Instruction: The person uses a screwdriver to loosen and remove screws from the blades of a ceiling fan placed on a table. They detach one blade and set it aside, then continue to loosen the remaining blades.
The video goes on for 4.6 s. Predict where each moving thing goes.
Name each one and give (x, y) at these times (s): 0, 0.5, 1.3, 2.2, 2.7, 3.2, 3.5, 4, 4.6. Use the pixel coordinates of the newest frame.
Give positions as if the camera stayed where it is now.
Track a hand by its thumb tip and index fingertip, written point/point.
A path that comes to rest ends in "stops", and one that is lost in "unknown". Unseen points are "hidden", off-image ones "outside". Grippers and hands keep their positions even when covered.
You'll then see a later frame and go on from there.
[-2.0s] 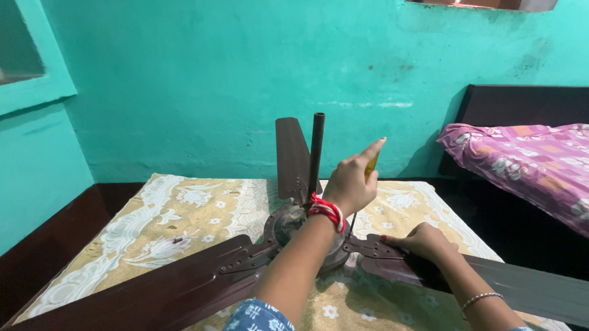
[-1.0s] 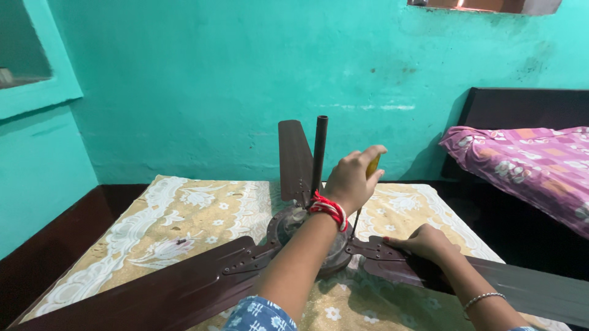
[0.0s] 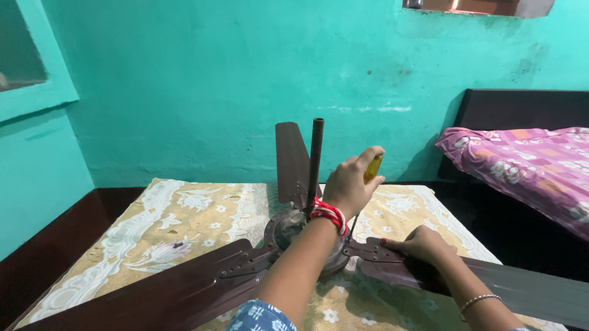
brown fan blade: (492, 284) (492, 285) (494, 286) (494, 284) (492, 284) (491, 281) (489, 281) (488, 280) (495, 299)
left hand: (382, 177)/(381, 150) (377, 172)/(379, 143) (377, 167)/(379, 143) (377, 173)/(380, 147) (373, 177)/(385, 143) (372, 178)/(378, 145) (377, 175)/(386, 142) (378, 172)/(381, 150) (359, 210)/(370, 206)

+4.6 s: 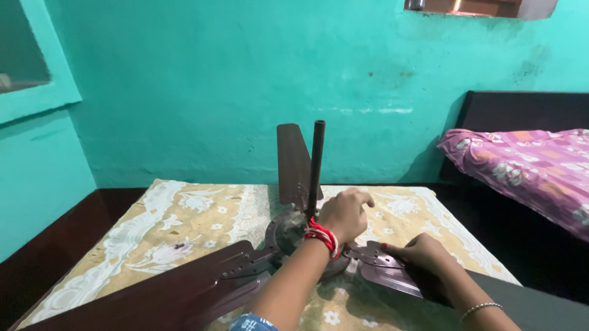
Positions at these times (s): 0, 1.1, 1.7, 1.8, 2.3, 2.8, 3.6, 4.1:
yellow-handled screwdriver: hidden (338, 208) (372, 210) (378, 222) (365, 270) (334, 283) (332, 303) (332, 303)
brown fan blade: (497, 299) (470, 303) stops
left hand: (360, 211)/(371, 207) (344, 227)/(347, 206) (340, 222)/(352, 204) (340, 218)/(350, 201) (335, 225)/(337, 225) (334, 234)/(336, 234) (340, 232)/(344, 229) (339, 235)/(342, 235)
right hand: (384, 249)/(411, 266) (347, 233)/(345, 226) (384, 231)/(381, 218) (386, 234)/(383, 225) (368, 270)/(367, 259) (327, 300)/(338, 284) (373, 244)/(366, 238) (367, 244)/(364, 242)

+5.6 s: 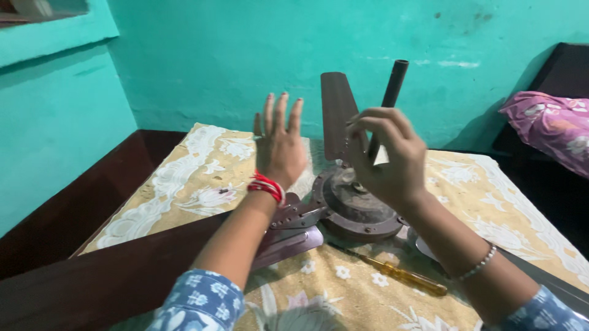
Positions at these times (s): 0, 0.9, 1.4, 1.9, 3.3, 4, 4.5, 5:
brown fan blade: (525, 280) (525, 280) (525, 280) (525, 280) (535, 288) (551, 305) (560, 308) (544, 236)
small dark screw: (351, 126) (235, 147) hidden hidden (228, 189) stops
left hand: (292, 135)/(297, 100) (235, 151)/(237, 139) (202, 164)/(215, 161) (219, 183)/(221, 179) (395, 201)/(394, 168) (392, 205)/(387, 189) (394, 204)/(388, 191) (390, 200)/(386, 191)
right hand: (356, 134)/(357, 127) (246, 149)/(247, 141) (244, 185)/(241, 181) (250, 197)/(251, 198) (388, 226)/(408, 190) (410, 247)/(417, 229) (417, 242)/(422, 222) (407, 218)/(406, 188)

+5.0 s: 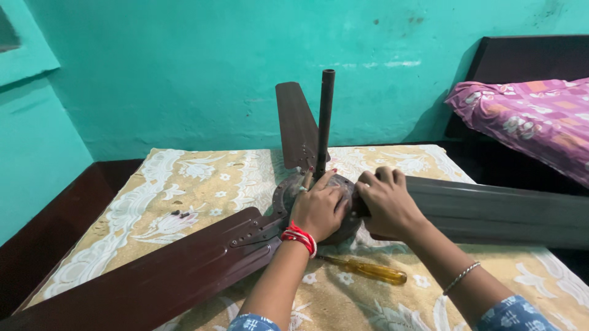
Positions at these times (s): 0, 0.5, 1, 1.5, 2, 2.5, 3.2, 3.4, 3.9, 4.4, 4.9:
brown fan blade: (483, 213) (452, 220) (458, 222) (470, 218) (445, 192) (413, 167) (442, 189) (450, 199) (452, 205) (444, 199) (457, 215)
left hand: (347, 201)/(342, 193) (336, 195)/(339, 182) (354, 197)/(354, 191) (384, 203)/(377, 201) (383, 186)/(375, 192) (375, 189)/(374, 197) (434, 229)/(428, 228) (454, 246)/(447, 246) (449, 243)/(430, 233) (353, 180)/(362, 170) (301, 183)/(285, 156)
right hand: (365, 216)/(360, 188) (350, 233)/(346, 189) (354, 261)/(360, 192) (361, 252)/(391, 199) (401, 225)/(429, 195) (428, 208)/(420, 204) (481, 218)/(468, 214) (494, 219)/(488, 215) (483, 220)/(489, 223) (433, 197)/(437, 195) (353, 179)/(355, 173)

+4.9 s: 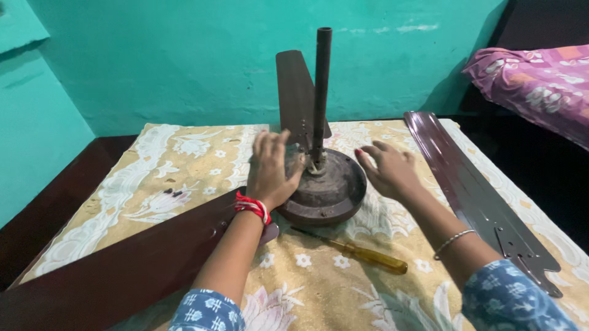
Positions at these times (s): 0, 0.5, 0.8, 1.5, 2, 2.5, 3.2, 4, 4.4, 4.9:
left hand: (303, 158)/(287, 129) (302, 176)/(297, 150) (310, 173)/(302, 154) (322, 157)/(308, 142) (327, 169)/(311, 146) (337, 180)/(310, 139) (324, 175)/(307, 149) (326, 181)/(312, 143) (322, 173)/(312, 146) (325, 177)/(316, 153)
right hand: (359, 154)/(363, 148) (316, 140)/(322, 119) (329, 157)/(334, 136) (359, 167)/(353, 169) (362, 183)/(355, 186) (375, 183)/(363, 194) (375, 166)/(371, 169) (354, 136)/(348, 141) (356, 138)/(349, 144) (372, 145)/(366, 154)

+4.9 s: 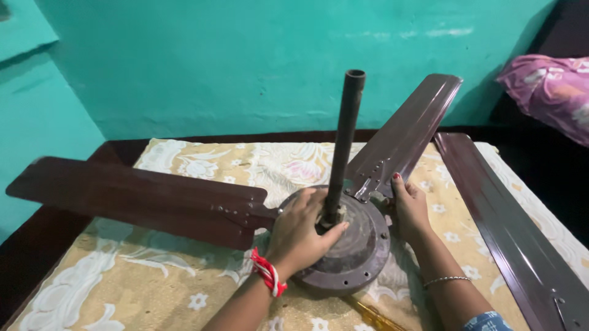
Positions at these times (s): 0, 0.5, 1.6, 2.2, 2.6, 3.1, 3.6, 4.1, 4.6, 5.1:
yellow-handled screwdriver: (367, 314) (367, 314) (367, 314) (367, 314) (367, 314) (367, 314) (367, 314) (367, 314) (400, 323) outside
brown ceiling fan with downrod: (330, 236) (330, 241) (334, 238) (324, 237) (320, 237) (318, 239) (319, 240) (320, 242) (315, 242) (329, 238)
left hand: (344, 227)/(334, 197) (343, 232)/(336, 205) (351, 214)/(330, 189) (341, 223)/(324, 178) (336, 223)/(327, 198) (336, 228)/(326, 208) (336, 228)/(326, 206) (339, 229)/(327, 200) (334, 226)/(323, 196) (348, 225)/(335, 186)
right hand: (397, 177)/(389, 186) (407, 181)/(401, 185) (364, 197)/(359, 191) (373, 225)/(375, 220) (394, 284)/(383, 216) (381, 261)/(378, 232) (390, 265)/(382, 235) (391, 290)/(393, 258) outside/(400, 317) outside/(379, 321)

